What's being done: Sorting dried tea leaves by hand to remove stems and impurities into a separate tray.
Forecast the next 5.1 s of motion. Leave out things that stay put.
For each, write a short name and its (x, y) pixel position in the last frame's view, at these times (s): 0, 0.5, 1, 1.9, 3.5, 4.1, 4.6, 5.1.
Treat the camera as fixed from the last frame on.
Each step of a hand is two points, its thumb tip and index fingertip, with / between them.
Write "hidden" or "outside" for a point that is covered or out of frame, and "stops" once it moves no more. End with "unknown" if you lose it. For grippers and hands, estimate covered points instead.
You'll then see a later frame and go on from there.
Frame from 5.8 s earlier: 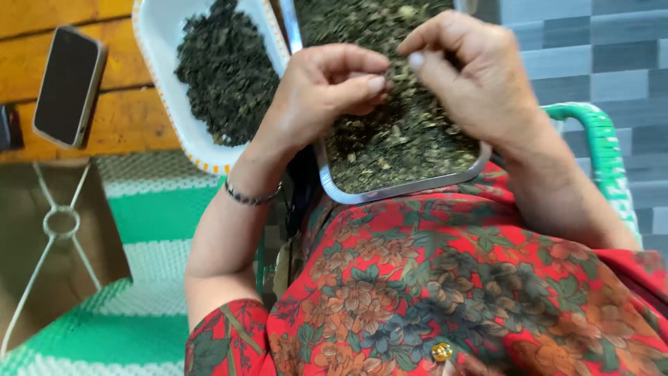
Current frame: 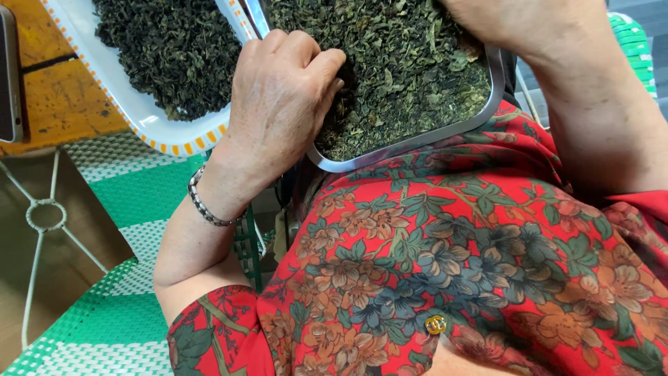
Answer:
left hand: (337, 77)/(322, 72) (336, 83)/(329, 67) (331, 81)/(317, 72) (326, 86)/(329, 61) (327, 101)/(309, 91) (333, 91)/(323, 87) (184, 32)/outside (206, 38)/outside

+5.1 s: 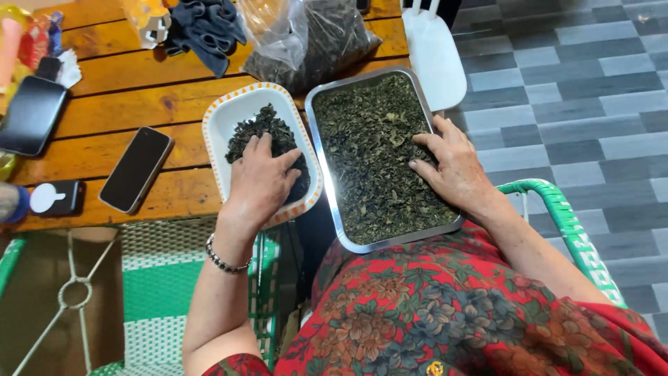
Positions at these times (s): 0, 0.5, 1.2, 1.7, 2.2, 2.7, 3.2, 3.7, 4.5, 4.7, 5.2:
left hand: (298, 173)/(297, 155) (277, 166)/(271, 153) (374, 174)/(372, 146) (377, 176)/(378, 145) (350, 157)/(345, 144) (372, 167)/(374, 137) (378, 174)/(375, 155) (371, 172)/(366, 162) (370, 169)/(365, 161) (363, 160)/(356, 155) (362, 152)/(365, 148)
right hand: (411, 163)/(413, 136) (415, 159)/(421, 130) (441, 157)/(441, 135) (436, 167)/(442, 138) (433, 169)/(435, 140) (431, 170)/(425, 148) (433, 177)/(424, 154) (434, 175)/(427, 166) (432, 169)/(426, 155) (434, 169)/(427, 151) (431, 169)/(426, 146)

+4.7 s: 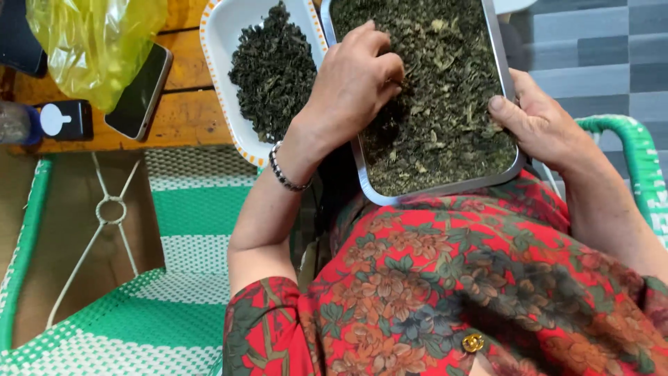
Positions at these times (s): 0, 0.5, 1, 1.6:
left hand: (400, 84)/(392, 77) (401, 74)/(405, 68) (390, 78)/(389, 73) (382, 71)/(387, 75)
right hand: (495, 99)/(488, 72) (490, 99)/(488, 64) (434, 114)/(436, 84) (426, 89)/(435, 79)

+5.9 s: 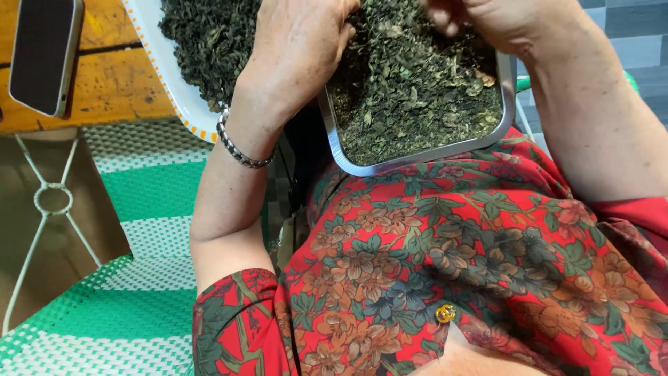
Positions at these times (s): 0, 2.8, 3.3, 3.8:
right hand: outside/(412, 2) (475, 61)/(475, 33) unknown

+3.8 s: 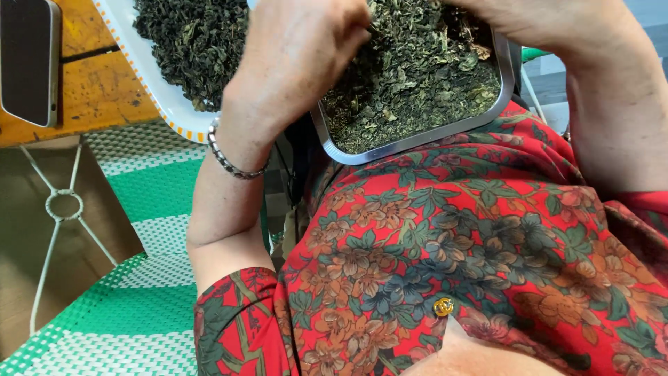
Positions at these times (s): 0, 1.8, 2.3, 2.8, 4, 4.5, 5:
left hand: (356, 35)/(348, 33) (357, 27)/(355, 23) (362, 27)/(343, 25) (436, 76)/(420, 77) (453, 116)/(472, 76) (395, 61)/(384, 54) (350, 51)/(333, 36)

